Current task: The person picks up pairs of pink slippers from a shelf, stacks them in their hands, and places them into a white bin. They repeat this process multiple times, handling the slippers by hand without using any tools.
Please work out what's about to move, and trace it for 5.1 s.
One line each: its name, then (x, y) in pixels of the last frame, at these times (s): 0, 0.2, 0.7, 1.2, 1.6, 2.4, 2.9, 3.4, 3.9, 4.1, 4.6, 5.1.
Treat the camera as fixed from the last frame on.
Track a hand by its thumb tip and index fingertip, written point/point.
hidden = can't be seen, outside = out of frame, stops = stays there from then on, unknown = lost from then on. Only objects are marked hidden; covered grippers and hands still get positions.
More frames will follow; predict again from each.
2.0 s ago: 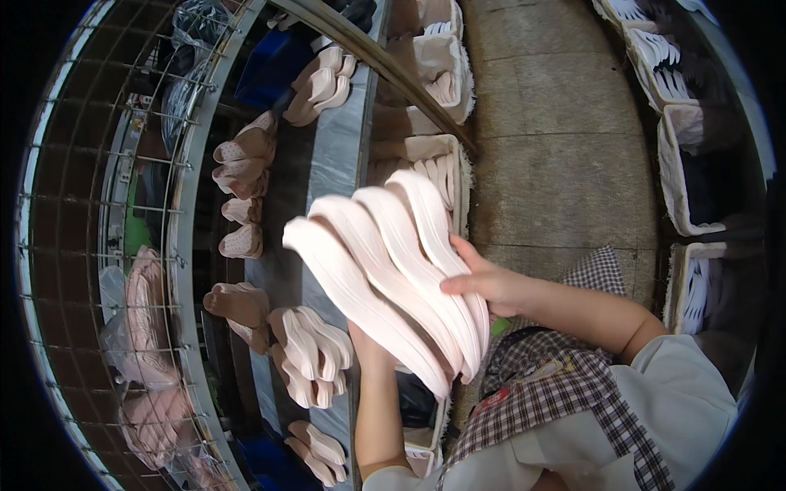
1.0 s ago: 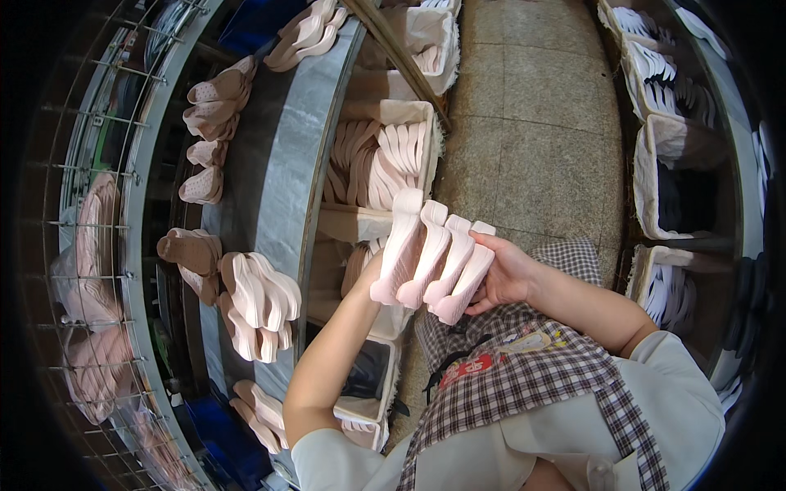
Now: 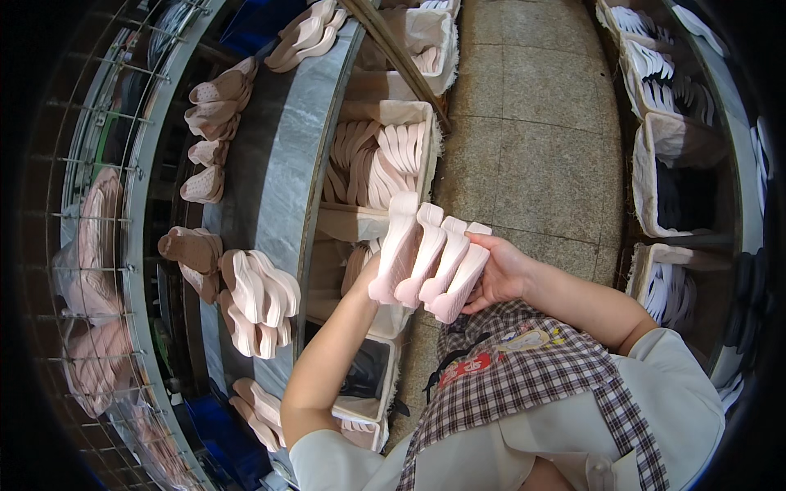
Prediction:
stack of pale pink shoe soles: (442, 261) (443, 262) (444, 256) (407, 214) (396, 208) (396, 202) (405, 192) (418, 182) (425, 226) (429, 224) (430, 228) (422, 235)
single pale pink shoe sole: (393, 248) (396, 249) (388, 252) (328, 260) (324, 261) (325, 274) (347, 274) (370, 300) (347, 267) (350, 260) (360, 264) (352, 269)
right hand: (466, 232)/(442, 262) (469, 234)/(444, 263) (462, 231)/(444, 243) (443, 248)/(452, 177) (447, 263)/(452, 174) (449, 277)/(457, 173) (455, 262)/(452, 171) (456, 246)/(441, 162) (485, 205)/(446, 168) (485, 192)/(455, 176) (484, 204)/(461, 180) (483, 214)/(458, 184)

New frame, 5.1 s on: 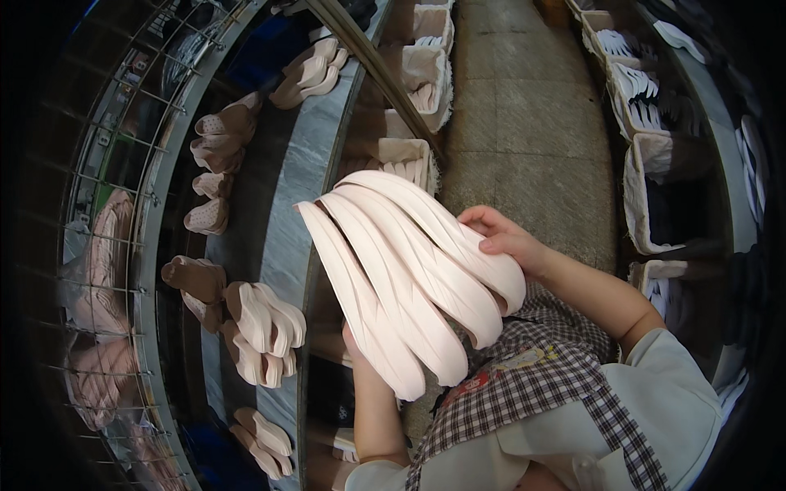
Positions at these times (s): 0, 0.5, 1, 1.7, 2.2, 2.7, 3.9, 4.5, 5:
stack of pale pink shoe soles: (424, 268) (415, 284) (387, 288) (462, 243) (438, 275) (438, 287) (395, 313) (428, 291) (507, 365)
single pale pink shoe sole: (359, 301) (351, 314) (335, 338) (354, 325) (349, 331) (352, 315) (249, 317) (259, 324) (259, 324)
left hand: (353, 296)/(375, 270) (354, 287)/(376, 264) (384, 289)/(408, 264) (382, 309)/(409, 280) (379, 318)/(405, 287) (356, 307)/(388, 272) (268, 340)/(244, 333) (465, 376)/(435, 334) (448, 366)/(463, 341)
right hand: (480, 246)/(456, 220) (489, 296)/(455, 256) (450, 365)/(419, 294) (520, 257)/(461, 228) (496, 270)/(444, 249) (489, 274)/(445, 260) (402, 287)/(392, 283) (438, 269)/(421, 273) (488, 343)/(486, 357)

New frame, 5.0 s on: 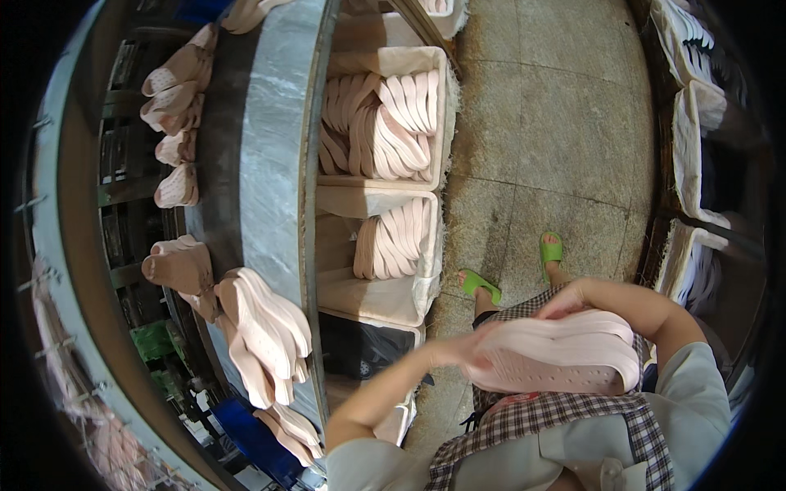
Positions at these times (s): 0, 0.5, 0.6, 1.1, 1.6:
stack of pale pink shoe soles: (555, 352) (418, 315) (371, 292) (341, 234) (338, 232)
left hand: (492, 365)/(506, 320) (400, 362)/(382, 347) (371, 331)/(348, 324) (350, 240)/(330, 237) (349, 233)/(333, 236)
right hand: (533, 318)/(527, 329) (470, 234)/(471, 223) (457, 234)/(457, 219) (417, 242)/(417, 235) (417, 243)/(417, 235)

